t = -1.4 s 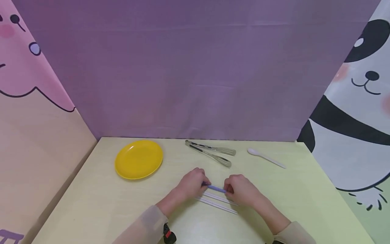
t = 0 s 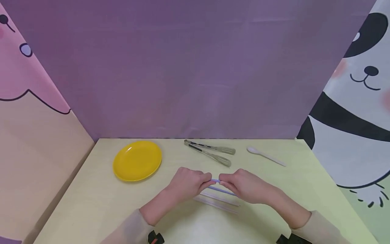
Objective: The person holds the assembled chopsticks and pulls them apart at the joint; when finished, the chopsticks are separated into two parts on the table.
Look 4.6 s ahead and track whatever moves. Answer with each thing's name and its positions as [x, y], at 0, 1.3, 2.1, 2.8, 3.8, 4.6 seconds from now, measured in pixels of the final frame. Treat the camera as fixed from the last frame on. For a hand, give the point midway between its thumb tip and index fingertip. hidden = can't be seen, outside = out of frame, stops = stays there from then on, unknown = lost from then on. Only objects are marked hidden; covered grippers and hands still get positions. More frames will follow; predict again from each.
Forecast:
blue chopstick handle half: [212, 180] [211, 178] [216, 174] [217, 181] [177, 164] [177, 170]
blue chopstick tip half: [219, 181] [218, 178] [222, 174] [224, 181] [269, 157] [263, 171]
left hand: [215, 181] [213, 181] [218, 175] [219, 180] [183, 167] [185, 169]
right hand: [231, 184] [232, 181] [235, 177] [238, 183] [277, 165] [269, 172]

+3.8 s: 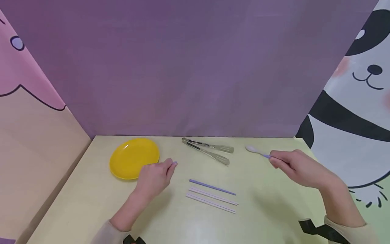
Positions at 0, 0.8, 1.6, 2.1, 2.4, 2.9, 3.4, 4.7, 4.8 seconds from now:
blue chopstick handle half: [174, 163] [175, 170] [180, 170] [175, 172] [172, 173] stops
blue chopstick tip half: [268, 157] [261, 170] [243, 177] hidden hidden hidden hidden hidden hidden
blue chopstick handle half: [201, 184] [201, 184] [201, 184] [201, 184] [201, 184] [209, 183] [211, 175] hidden hidden
blue chopstick tip half: [225, 191] [225, 191] [225, 191] [225, 191] [225, 191] [217, 188] [216, 178] stops
left hand: [181, 166] [182, 168] [189, 170] [199, 171] [208, 177] [212, 183] [213, 177] [213, 181] [213, 180]
right hand: [276, 164] [267, 172] [252, 176] [246, 176] [234, 181] [227, 187] [227, 180] [230, 183] [230, 182]

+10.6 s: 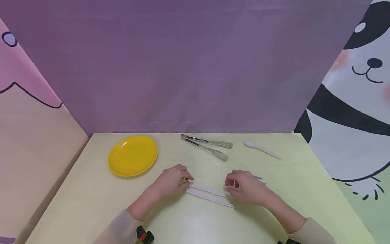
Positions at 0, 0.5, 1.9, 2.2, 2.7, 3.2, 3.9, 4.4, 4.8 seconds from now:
white chopstick handle half: [201, 188] [203, 188] [208, 180] [207, 177] [207, 181] [208, 184] [210, 174] [211, 175] [184, 173]
white chopstick tip half: [223, 195] [219, 192] [213, 180] [213, 177] [213, 181] [214, 184] [215, 174] [215, 175] [237, 169]
left hand: [198, 179] [205, 183] [209, 181] [208, 179] [207, 182] [209, 185] [211, 176] [212, 177] unknown
right hand: [234, 186] [228, 190] [223, 182] [226, 180] [227, 182] [229, 184] [227, 177] [228, 178] unknown

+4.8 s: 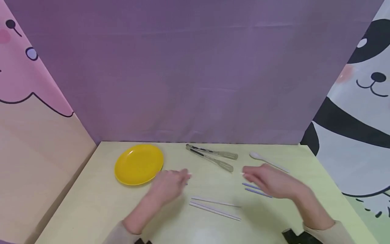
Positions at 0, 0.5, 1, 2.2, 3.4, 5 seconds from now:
white chopstick handle half: [182, 181] [158, 179] [168, 184] [179, 187] hidden [176, 192]
white chopstick tip half: [243, 180] [270, 173] [271, 183] [249, 191] hidden hidden
white chopstick handle half: [204, 200] [204, 200] [204, 200] [204, 200] [204, 200] [212, 188]
white chopstick tip half: [229, 205] [229, 205] [229, 205] [229, 205] [229, 205] [218, 185]

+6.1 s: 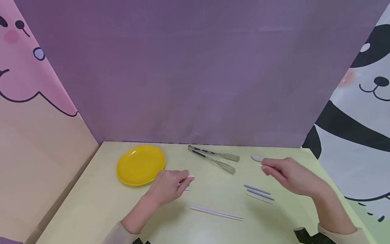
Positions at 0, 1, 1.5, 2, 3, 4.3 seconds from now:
white chopstick handle half: [191, 176] [177, 183] [179, 189] [179, 193] [183, 194] [174, 193]
white chopstick tip half: [260, 165] [271, 182] [263, 189] [255, 194] [250, 199] hidden
left hand: [196, 178] [183, 181] [185, 187] [185, 190] [190, 190] [214, 207]
right hand: [266, 172] [275, 182] [268, 188] [262, 193] [258, 199] [230, 211]

